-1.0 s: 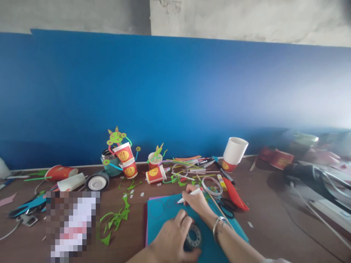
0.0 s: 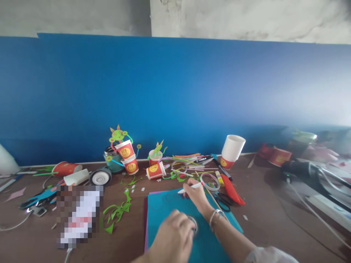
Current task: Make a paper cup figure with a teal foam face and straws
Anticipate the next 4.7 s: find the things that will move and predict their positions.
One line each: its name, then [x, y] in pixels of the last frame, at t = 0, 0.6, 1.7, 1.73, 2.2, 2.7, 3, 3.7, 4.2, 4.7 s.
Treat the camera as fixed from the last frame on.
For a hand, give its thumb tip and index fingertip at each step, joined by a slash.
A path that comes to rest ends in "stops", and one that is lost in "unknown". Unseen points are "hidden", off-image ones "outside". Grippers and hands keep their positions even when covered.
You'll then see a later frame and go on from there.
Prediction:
left hand: [185, 227]/[191, 222] [193, 243]/[190, 213] stops

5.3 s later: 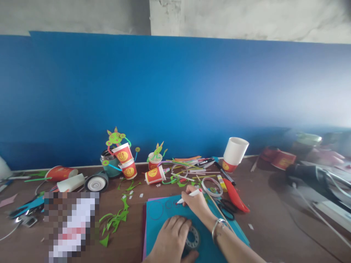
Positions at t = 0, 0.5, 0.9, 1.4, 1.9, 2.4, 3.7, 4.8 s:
white marker with red end: [190, 197] [184, 196] [182, 199] stops
right hand: [183, 193]/[187, 198] [176, 192]/[181, 197] [174, 195]/[180, 202] [174, 196]/[179, 201] [174, 198]/[179, 203] [176, 196]/[180, 202] stops

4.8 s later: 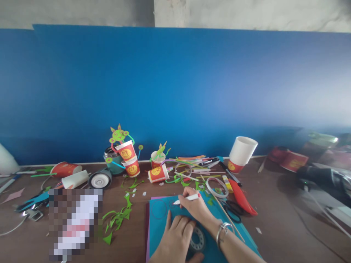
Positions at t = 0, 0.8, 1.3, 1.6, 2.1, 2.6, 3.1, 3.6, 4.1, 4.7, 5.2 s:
white marker with red end: [187, 199] [187, 199] [186, 199] [186, 199] [186, 199] [185, 199] [189, 195] [195, 194] [186, 186] [174, 201] [172, 202]
clear tape roll: [197, 239] [197, 239] [197, 238] [197, 238] [197, 238] [197, 238] [197, 239] [184, 248] [181, 246] stops
left hand: [201, 258]/[197, 225] [201, 258]/[197, 225] [201, 259]/[198, 225] [202, 259]/[198, 224] [204, 260]/[198, 225] [202, 258]/[197, 225] [202, 258]/[197, 225] outside/[184, 233] outside/[183, 230] [175, 239]/[179, 235] [175, 239]/[181, 235]
right hand: [180, 196]/[184, 202] [179, 195]/[185, 202] [178, 196]/[184, 202] [178, 196]/[184, 202] [177, 196]/[183, 202] [177, 196]/[183, 201] [182, 191]/[187, 198] [187, 191]/[192, 197] [178, 182]/[180, 187] [166, 197]/[170, 202] [163, 200]/[168, 205]

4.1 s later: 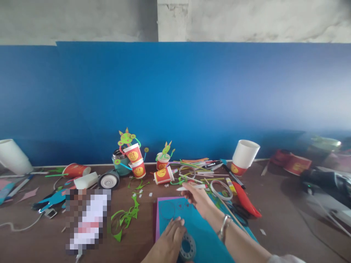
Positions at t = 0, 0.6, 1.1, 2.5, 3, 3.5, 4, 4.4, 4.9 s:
white marker with red end: [191, 188] [180, 202] [177, 204] [179, 204] [179, 204] [179, 205] [178, 205] [177, 204] [183, 201]
left hand: outside/[189, 231] [181, 240]/[185, 235] [182, 239]/[187, 235] [185, 245]/[187, 236] [188, 251]/[188, 236] [191, 254]/[187, 237] [191, 253]/[188, 236] [192, 258]/[188, 236] [182, 242]/[187, 236]
right hand: [183, 183]/[185, 189] [171, 198]/[176, 203] [169, 202]/[174, 206] [172, 202]/[176, 205] [174, 203]/[177, 205] [173, 204]/[176, 206] [170, 203]/[175, 206] [169, 203]/[174, 206] [176, 197]/[181, 202]

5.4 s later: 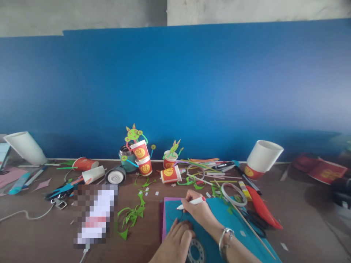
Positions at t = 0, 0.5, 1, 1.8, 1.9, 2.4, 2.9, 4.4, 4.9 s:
white marker with red end: [191, 203] [190, 203] [192, 202] [192, 204] [192, 204] [191, 201] [194, 207] [192, 210] [195, 208]
left hand: [194, 251]/[195, 240] outside/[195, 241] outside/[195, 241] [193, 249]/[195, 241] [196, 256]/[195, 241] [198, 261]/[196, 241] outside/[197, 239] outside/[198, 238] outside/[197, 239]
right hand: [183, 200]/[188, 205] [183, 199]/[188, 204] [185, 199]/[189, 204] [186, 202]/[190, 205] [185, 202]/[189, 205] [183, 195]/[189, 203] [183, 203]/[189, 208] [183, 207]/[188, 212] [185, 204]/[190, 210]

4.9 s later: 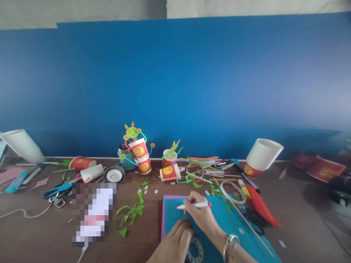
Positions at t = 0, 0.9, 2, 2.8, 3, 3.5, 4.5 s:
left hand: outside/[196, 236] outside/[197, 236] [199, 262]/[197, 236] [199, 258]/[196, 236] [198, 258]/[196, 236] [198, 259]/[198, 234] [197, 256]/[198, 233]

